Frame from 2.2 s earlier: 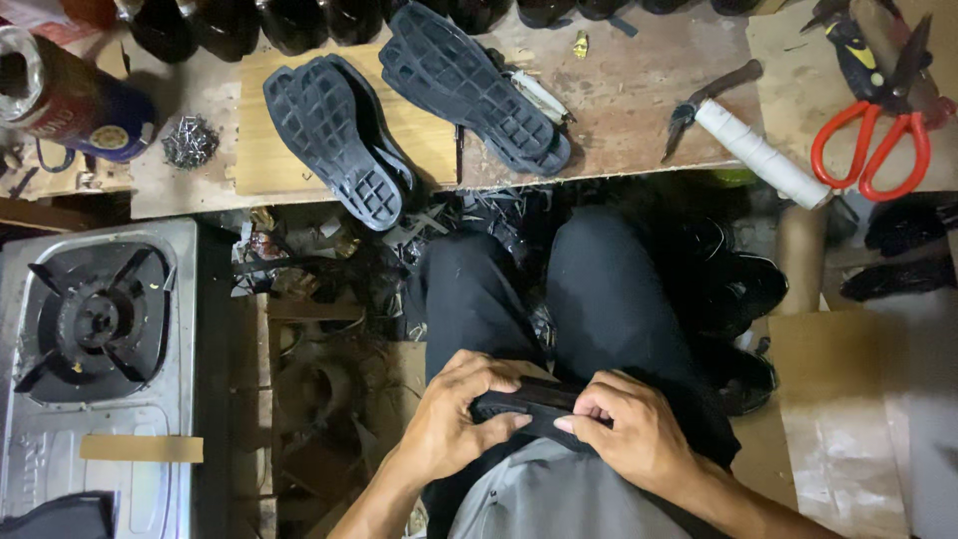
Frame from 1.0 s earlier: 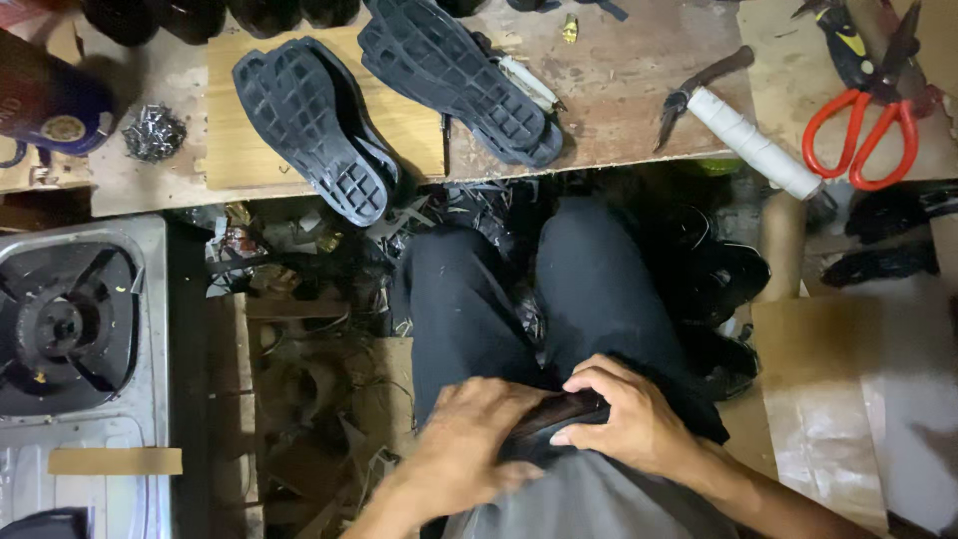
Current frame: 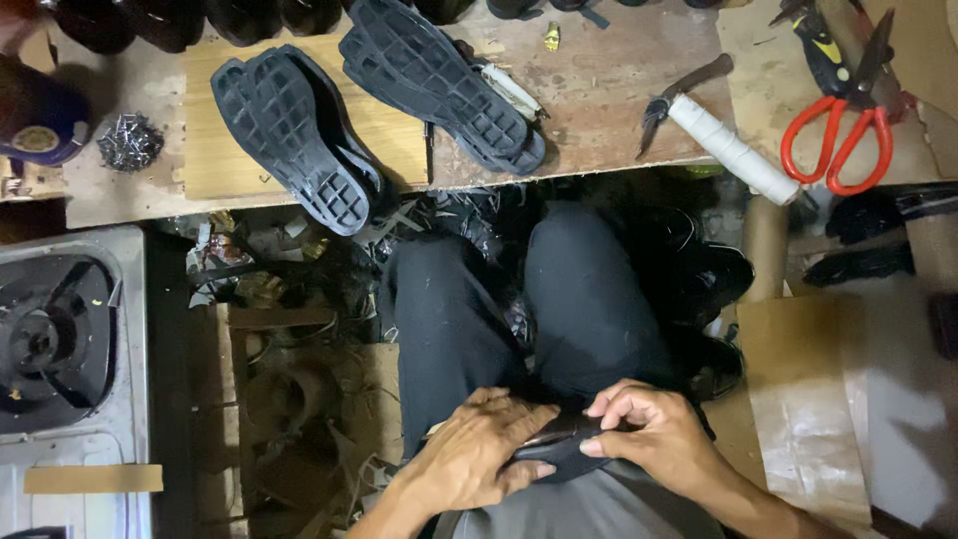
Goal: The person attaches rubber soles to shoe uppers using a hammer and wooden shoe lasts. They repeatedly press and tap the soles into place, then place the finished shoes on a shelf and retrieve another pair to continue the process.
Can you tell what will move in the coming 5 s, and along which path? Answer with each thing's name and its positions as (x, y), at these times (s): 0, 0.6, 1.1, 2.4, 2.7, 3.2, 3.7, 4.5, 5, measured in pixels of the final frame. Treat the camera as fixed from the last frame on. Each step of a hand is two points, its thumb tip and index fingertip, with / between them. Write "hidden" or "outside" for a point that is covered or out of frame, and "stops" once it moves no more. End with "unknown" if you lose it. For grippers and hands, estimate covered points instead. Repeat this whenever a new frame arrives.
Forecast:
dark brown shoe on wooden last: (554, 437) (551, 441) (554, 427) (502, 341) (510, 342) (520, 346) (532, 344) (505, 349) (518, 356)
left hand: (544, 476)/(553, 406) (558, 470)/(556, 404) (550, 456)/(549, 390) (485, 374)/(478, 320) (501, 378)/(498, 332) (500, 378)/(497, 335) (504, 380)/(501, 336) (461, 381)/(455, 339) (509, 408)/(496, 342)
right hand: (589, 446)/(605, 428) (573, 451)/(584, 433) (583, 427)/(577, 382) (522, 370)/(524, 344) (518, 366)/(532, 356) (542, 366)/(547, 327) (559, 372)/(564, 349) (543, 361)/(547, 319) (524, 389)/(531, 356)

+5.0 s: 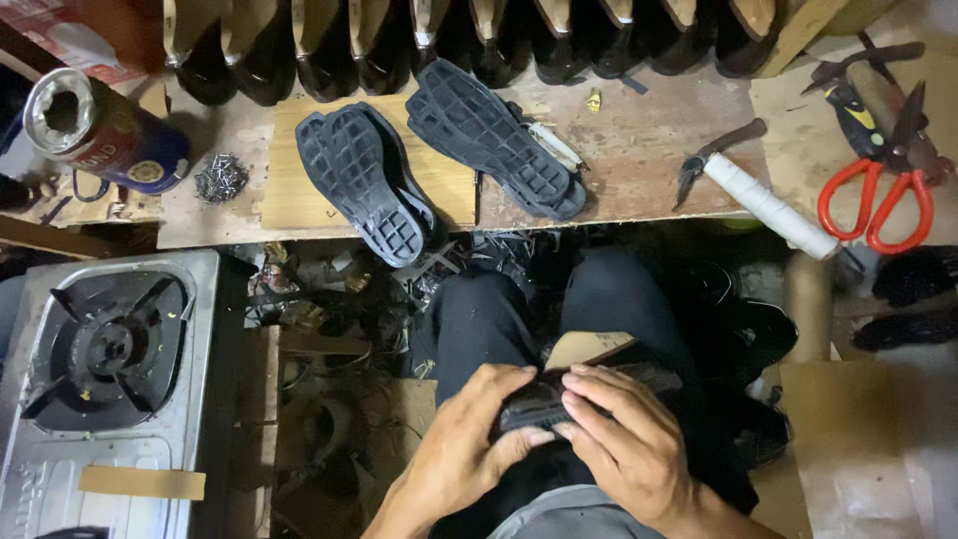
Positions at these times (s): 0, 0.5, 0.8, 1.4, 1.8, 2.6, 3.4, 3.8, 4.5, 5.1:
dark brown shoe on wooden last: (554, 389) (548, 408) (550, 411) (566, 412) (550, 406) (572, 422) (529, 408) (509, 410) (535, 412) (541, 418)
left hand: (544, 440)/(533, 374) (553, 447)/(525, 395) (553, 456)/(531, 395) (571, 466)/(560, 403) (571, 470)/(546, 393) (590, 522)/(566, 417) (488, 435)/(481, 387) (482, 439)/(480, 392) (492, 460)/(497, 412) (513, 475)/(511, 440)
right hand: (558, 424)/(567, 390) (551, 449)/(562, 406) (550, 450)/(573, 431) (581, 436)/(599, 409) (556, 441)/(565, 405) (578, 470)/(606, 436) (565, 429)/(565, 391) (520, 442)/(517, 408) (505, 448)/(523, 434) (528, 467)/(537, 448)

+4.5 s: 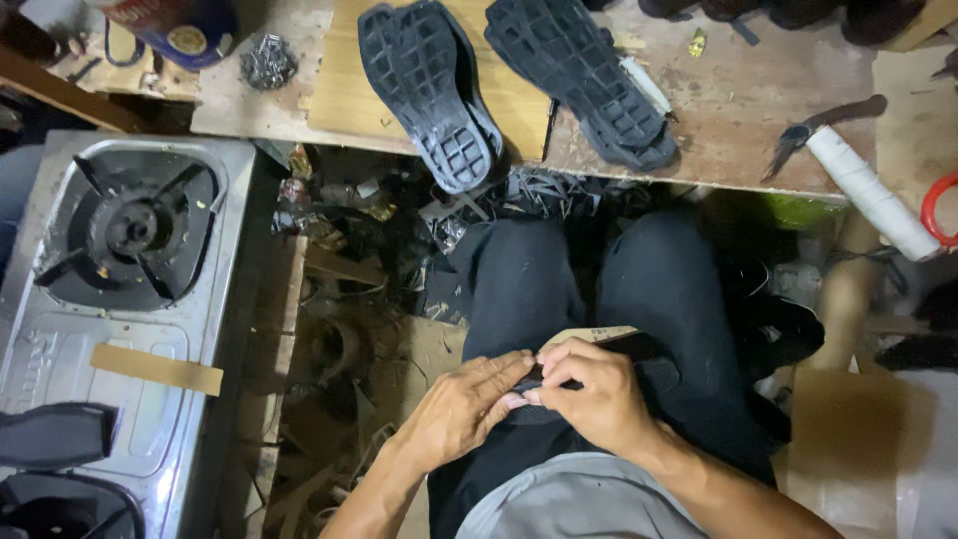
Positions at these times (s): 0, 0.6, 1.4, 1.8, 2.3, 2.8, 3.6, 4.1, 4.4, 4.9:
dark brown shoe on wooden last: (569, 368) (574, 375) (560, 384) (594, 385) (592, 388) (602, 405) (609, 393) (618, 395) (616, 394) (621, 364)
hammer with white wrapped handle: (855, 178) (855, 178) (855, 178) (855, 178) (803, 288) (706, 463) (710, 421) (714, 401) (726, 372) (738, 391)
left hand: (516, 408)/(528, 361) (535, 425)/(539, 392) (516, 363)/(519, 331) (568, 300)/(559, 253) (590, 285)/(581, 263) (617, 294)/(594, 274) (634, 308)/(603, 274) (667, 372)/(603, 280) (663, 370)/(600, 284) (675, 369)/(646, 280)
right hand: (532, 398)/(554, 387) (552, 421)/(565, 403) (611, 413)/(579, 335) (696, 270)/(713, 230) (780, 232)/(815, 172) (673, 424)/(664, 407) (689, 376)/(672, 363) (682, 351)/(669, 351) (682, 332)/(667, 329) (712, 367)/(693, 338)

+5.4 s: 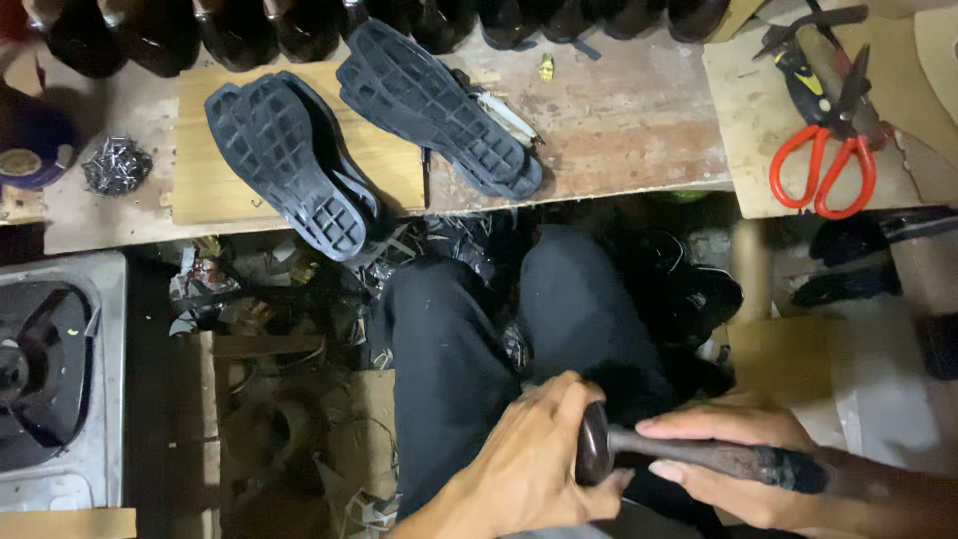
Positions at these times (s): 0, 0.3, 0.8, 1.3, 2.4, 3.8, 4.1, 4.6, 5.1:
dark brown shoe on wooden last: (590, 452) (601, 495) outside (654, 516) (527, 357) (537, 399) (535, 398) (532, 377) (534, 369)
hammer with white wrapped handle: (718, 461) (744, 477) (752, 491) (712, 482) (666, 465) (643, 407) (641, 388) (644, 349) (647, 344)
left hand: (623, 490)/(598, 401) (623, 527)/(615, 448) (616, 522)/(644, 486) outside/(654, 427) (522, 368)/(560, 380) (510, 345)/(506, 312) (515, 306)/(510, 313) (532, 315)/(524, 314) (537, 316)/(525, 309)
right hand: (673, 471)/(648, 428) (690, 504)/(649, 453) (707, 532)/(668, 491) (680, 498)/(654, 410) (607, 448)/(609, 429) (616, 377)/(601, 371) (612, 356)/(599, 348) (599, 338)/(586, 334) (601, 331)/(587, 327)

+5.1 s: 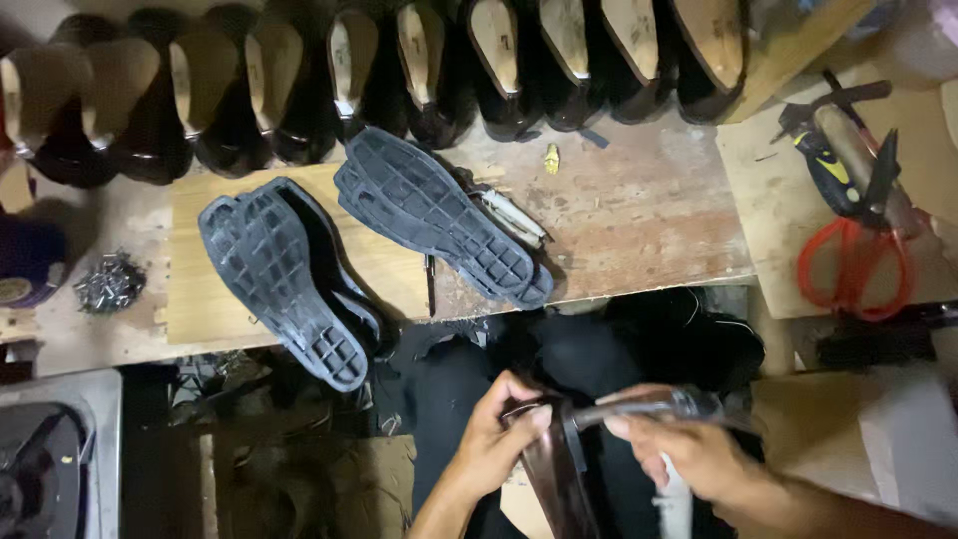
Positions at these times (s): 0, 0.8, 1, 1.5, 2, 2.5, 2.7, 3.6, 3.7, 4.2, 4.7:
dark brown shoe on wooden last: (551, 479) outside outside outside (519, 480) (548, 466) (549, 469) (550, 467) (548, 462) (547, 464) (528, 415)
hammer with white wrapped handle: (671, 443) outside outside outside outside (697, 536) (691, 516) outside outside (694, 524) (638, 523)
left hand: (552, 418)/(539, 407) outside outside outside (488, 505)/(540, 500) (543, 489)/(555, 469) (549, 495)/(557, 473) (544, 493)/(554, 470) (546, 489)/(556, 470) (537, 500)/(549, 466) (484, 469)/(464, 414)
right hand: (621, 428)/(604, 417) outside outside outside outside (648, 519)/(625, 494) (636, 519)/(620, 503) outside/(642, 534) outside outside/(677, 525) outside/(620, 494)

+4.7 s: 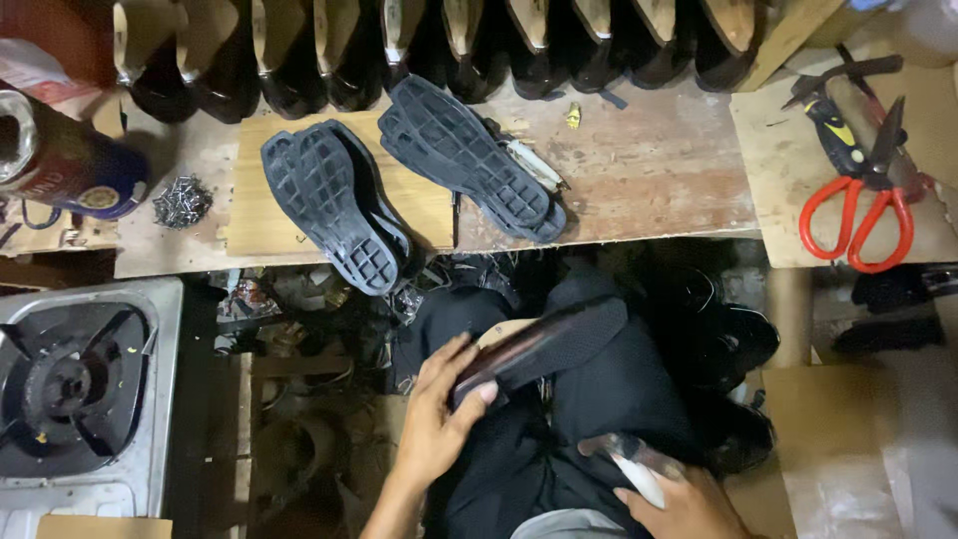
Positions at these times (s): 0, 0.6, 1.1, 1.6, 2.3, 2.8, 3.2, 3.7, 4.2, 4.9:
dark brown shoe on wooden last: (536, 347) (554, 330) (550, 331) (557, 322) (562, 324) (563, 321) (558, 322) stops
hammer with white wrapped handle: (636, 472) (578, 374) (621, 376) (636, 387) (781, 370) (821, 472) (651, 398) (645, 354) (615, 363) (757, 249)
left hand: (493, 391)/(477, 343) (493, 324)/(493, 319) (493, 319)/(493, 314) (521, 349)/(513, 291) (544, 371)/(529, 290) (540, 368)/(530, 290) (541, 369)/(528, 288) (547, 374)/(528, 293) (544, 370)/(527, 292) (563, 371)/(545, 310)
right hand: (623, 494)/(620, 445) (579, 400)/(570, 346) (627, 411)/(637, 390) (614, 404)/(627, 381) (699, 385)/(708, 352) (709, 419)/(705, 399) (637, 411)/(649, 394) (630, 376)/(642, 355) (616, 395)/(631, 371) (728, 273)/(759, 255)

